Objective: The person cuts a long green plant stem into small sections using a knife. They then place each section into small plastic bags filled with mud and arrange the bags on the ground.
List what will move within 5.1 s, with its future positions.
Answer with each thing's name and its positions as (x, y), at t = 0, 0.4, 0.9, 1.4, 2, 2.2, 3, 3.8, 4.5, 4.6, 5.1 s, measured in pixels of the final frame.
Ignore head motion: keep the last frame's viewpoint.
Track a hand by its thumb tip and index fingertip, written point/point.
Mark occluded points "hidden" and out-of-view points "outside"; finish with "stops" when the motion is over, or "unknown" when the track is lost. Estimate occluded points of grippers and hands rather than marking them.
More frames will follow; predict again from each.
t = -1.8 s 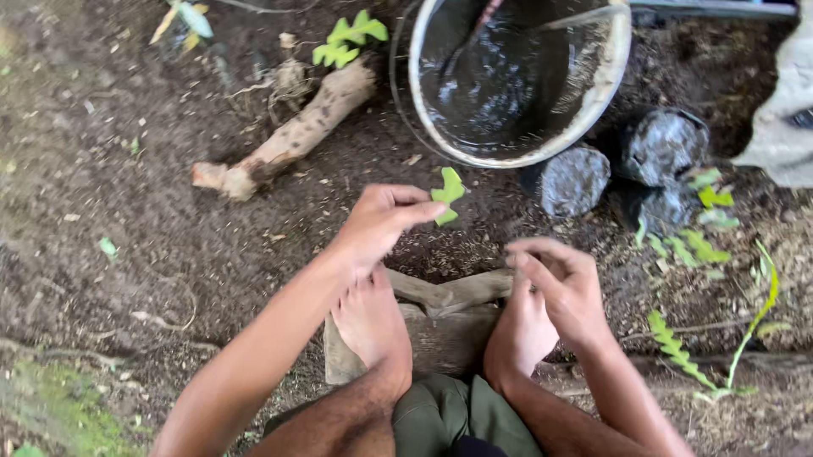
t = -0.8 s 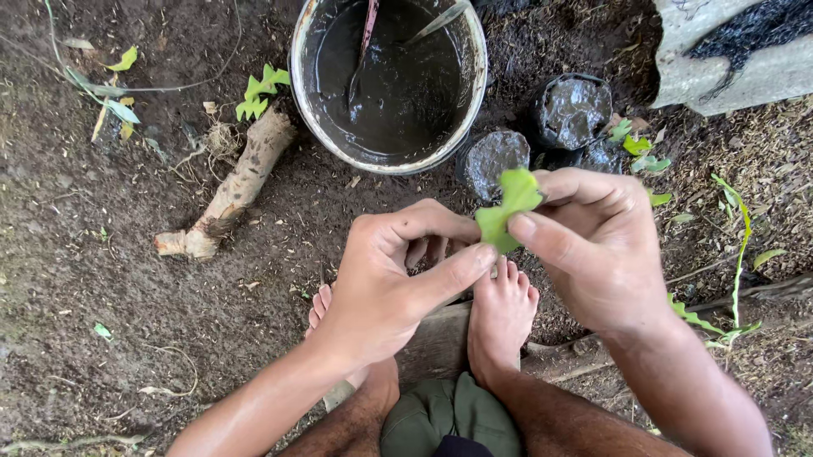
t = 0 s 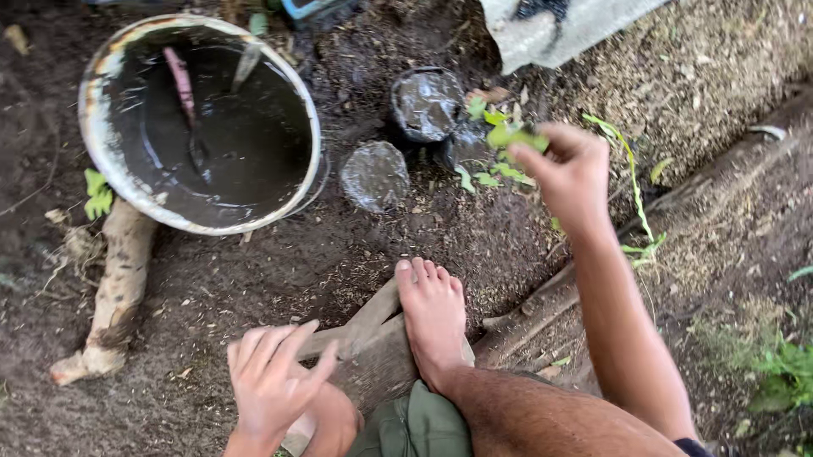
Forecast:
short green zigzag cutting: (514, 137) (474, 109) hidden hidden hidden (458, 119) (458, 119) (458, 119) (458, 119) (458, 119) (511, 112)
green zigzag cutting: (97, 203) (97, 203) (97, 203) (97, 203) (97, 203) (97, 203) (97, 203) (251, 336) (425, 185) (423, 182) (434, 172)
small black plastic bag of mud with cuttings: (467, 149) (467, 149) (467, 149) (467, 149) (467, 149) (467, 149) (467, 149) (467, 149) (467, 149) (467, 149) (485, 160)
left hand: (332, 345)/(313, 328) (317, 363)/(305, 346) (317, 363)/(305, 343) (319, 362)/(308, 341) (316, 364)/(303, 342) (315, 369)/(302, 345) (63, 225)/(59, 194) (240, 370)/(239, 350) (445, 209)/(437, 206) (437, 206)/(428, 202) (449, 196)/(439, 189)
right hand: (492, 145)/(493, 130) (418, 295)/(415, 267) (419, 292)/(415, 260) (421, 290)/(418, 260) (422, 292)/(417, 261) (417, 297)/(413, 268) (374, 298)/(365, 278) (409, 285)/(394, 260) (477, 218)/(500, 185) (464, 200)/(509, 159) (455, 175)/(468, 161)

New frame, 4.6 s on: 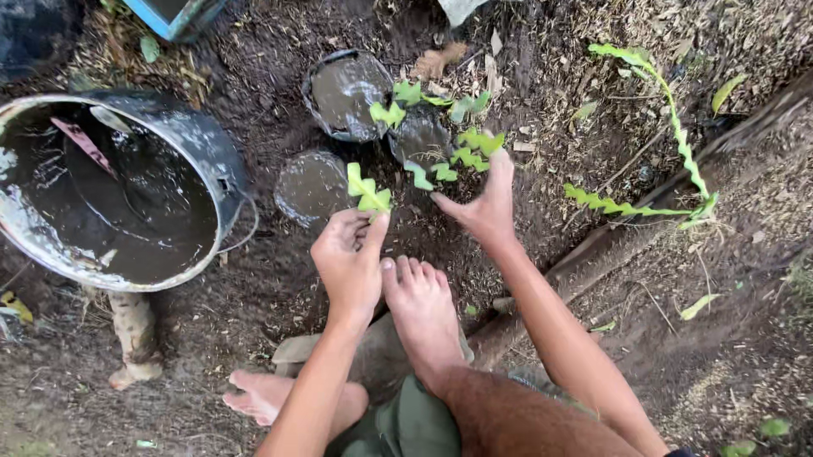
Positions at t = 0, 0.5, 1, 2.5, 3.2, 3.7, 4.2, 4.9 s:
short green zigzag cutting: (387, 114) (420, 112) (462, 130) (462, 130) (446, 110) (439, 110) (436, 109) hidden
green zigzag cutting: (367, 189) (374, 179) (441, 196) (536, 167) (540, 184) (532, 181) (515, 176) (419, 131)
small black plastic bag of mud with cuttings: (420, 137) (447, 143) (431, 153) stops
left hand: (383, 218)/(374, 213) (389, 208)/(379, 200) (445, 222)/(438, 214) (435, 143)/(427, 116) (428, 116)/(430, 105) (425, 118)/(427, 109) (426, 117)/(427, 109) (388, 154)/(382, 134)
right hand: (431, 193)/(479, 135) (415, 167)/(432, 144) (488, 227)/(508, 203) (514, 187)/(516, 175) (522, 200)/(528, 192) (512, 198)/(519, 189) (499, 188)/(503, 176) (432, 140)/(428, 128)

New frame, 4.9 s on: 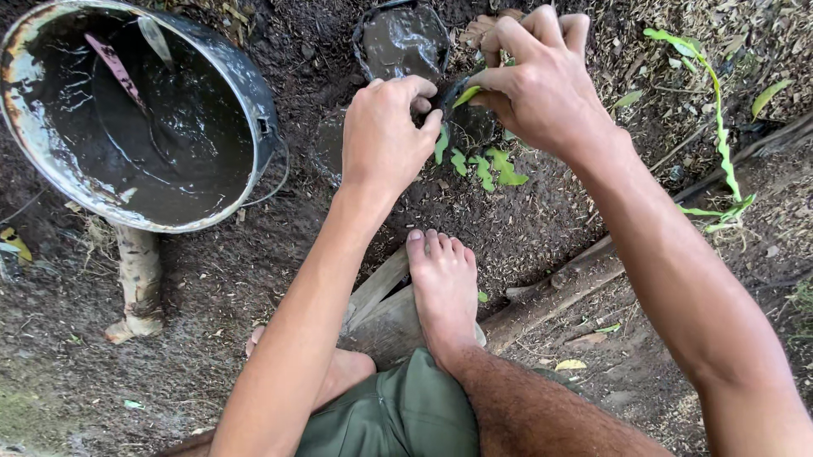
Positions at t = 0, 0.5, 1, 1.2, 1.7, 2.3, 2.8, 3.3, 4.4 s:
green zigzag cutting: (467, 95) (454, 88) (457, 88) (474, 81) (490, 66) stops
light green zigzag cutting: hidden hidden hidden hidden hidden hidden (82, 172) (82, 172) (341, 147)
left hand: (436, 113)/(433, 91) (454, 98)/(448, 95) (456, 95)/(447, 96) (457, 97)/(447, 90) (469, 78)/(465, 73) (429, 135)/(420, 122) (189, 214)/(191, 222) (74, 185)/(59, 172) (339, 188)/(340, 165)
right hand: (481, 105)/(479, 91) (480, 94)/(474, 88) (470, 101)/(470, 87) (487, 95)/(483, 74) (563, 125)/(568, 114) (592, 155)/(611, 155) (553, 146)/(554, 124) (401, 261)/(403, 250) (447, 167)/(446, 123)

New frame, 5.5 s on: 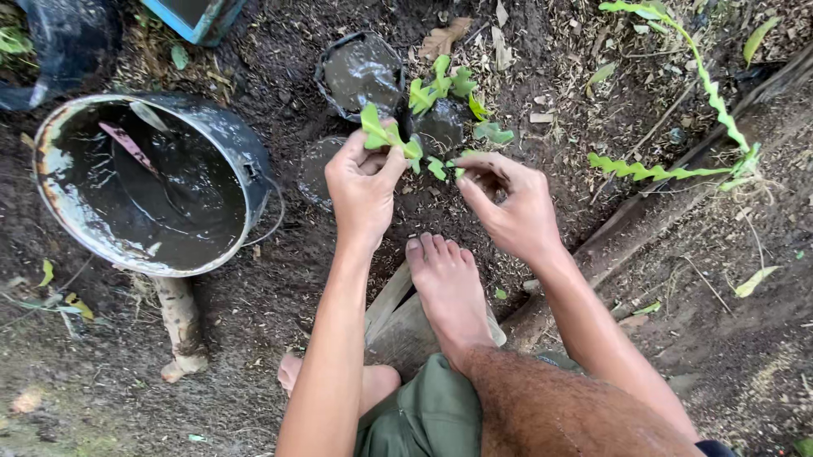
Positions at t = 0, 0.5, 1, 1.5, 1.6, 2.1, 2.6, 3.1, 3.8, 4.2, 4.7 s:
light green zigzag cutting: (387, 136) (385, 128) (390, 135) (397, 134) (399, 134) (399, 126) (401, 127) (399, 123) (403, 119) (393, 132) (379, 151)
metal spoon: (149, 117) (149, 117) (149, 117) (149, 117) (149, 117) (149, 117) (149, 117) (149, 117) (149, 117) (133, 135) (110, 162)
left hand: (401, 145)/(393, 125) (393, 126)/(388, 125) (398, 131)/(393, 134) (406, 130)/(400, 136) (407, 129)/(400, 136) (411, 122)/(396, 140) (414, 122)/(402, 140) (414, 120)/(399, 136) (413, 118)/(403, 135) (409, 123)/(397, 111) (389, 166)/(377, 160)
right hand: (470, 179)/(466, 162) (464, 217)/(468, 201) (420, 170)/(428, 167) (418, 174)/(433, 178) (417, 173)/(432, 177) (418, 177)/(434, 178) (419, 178)/(432, 176) (416, 177)/(432, 169) (419, 216)/(405, 211) (140, 133)/(110, 115) (151, 144)/(162, 136)

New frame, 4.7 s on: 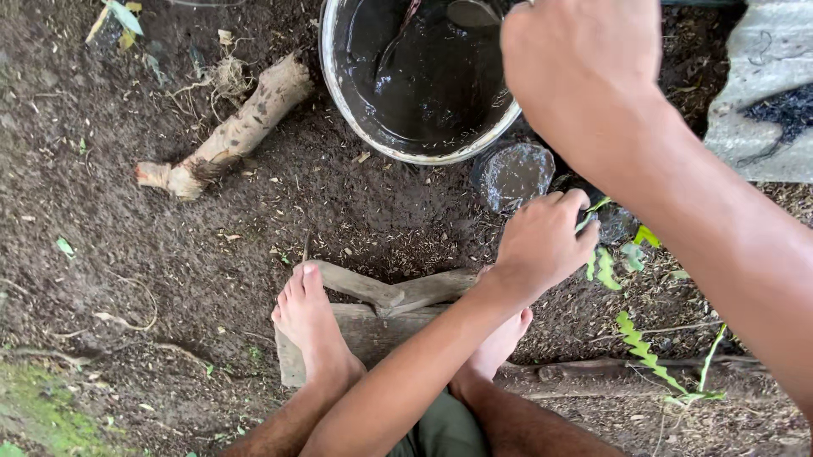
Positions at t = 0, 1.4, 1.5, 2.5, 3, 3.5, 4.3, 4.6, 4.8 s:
light green zigzag cutting: (597, 206) (606, 193) (607, 193) (606, 191) (610, 197) stops
metal spoon: (480, 13) (627, 263) (642, 257) (638, 270) (644, 275) (635, 277) (641, 282) (655, 289) (657, 293)
left hand: (597, 223)/(580, 207) (613, 199)/(599, 195) (614, 198)/(599, 195) (614, 198)/(595, 198) (617, 207)/(598, 196) (597, 207)/(583, 192) (589, 214)/(577, 200) (588, 220)/(577, 206) (587, 220)/(578, 206)
right hand: (529, 42)/(534, 44) (630, 285)/(632, 268) (634, 283)/(636, 266) (640, 299)/(642, 281) (644, 302)/(649, 283) (639, 308)/(643, 291) (633, 313)/(642, 296) (648, 313)/(656, 297) (651, 313)/(655, 298)

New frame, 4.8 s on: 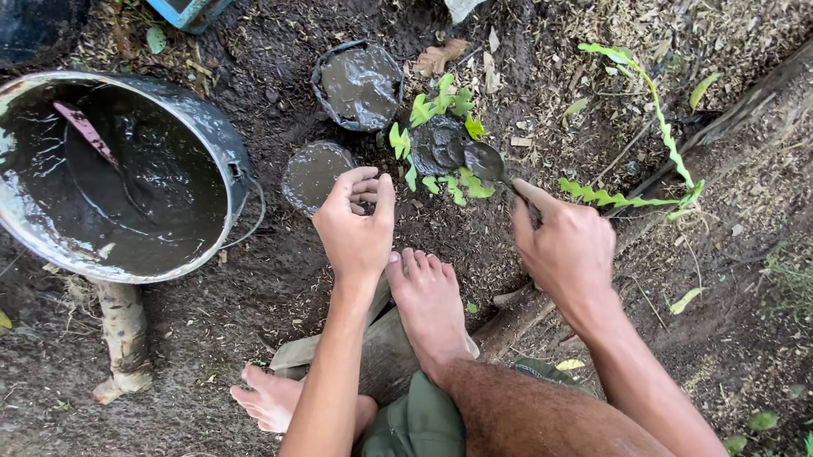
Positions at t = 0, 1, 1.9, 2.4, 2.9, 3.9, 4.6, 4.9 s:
short green zigzag cutting: (422, 110) (422, 110) (422, 110) (422, 110) (418, 110) hidden outside outside
green zigzag cutting: (443, 93) (443, 93) (443, 93) (443, 93) (442, 93) hidden outside outside
light green zigzag cutting: (400, 141) (400, 141) (400, 141) (400, 141) (397, 141) outside outside outside
small black plastic bag of mud with cuttings: (440, 146) (440, 146) (440, 146) (440, 146) (439, 147) outside outside outside
metal spoon: (504, 180) (463, 186) (500, 150) (495, 138) stops
left hand: (386, 176)/(375, 168) (358, 179)/(355, 175) (355, 194)/(366, 196) (408, 206)/(391, 165) (385, 171)/(390, 136) outside outside outside
right hand: (516, 200)/(518, 179) (479, 205)/(475, 183) (510, 184)/(525, 167) (478, 194)/(502, 132) (403, 169)/(454, 119) (257, 13)/outside outside outside

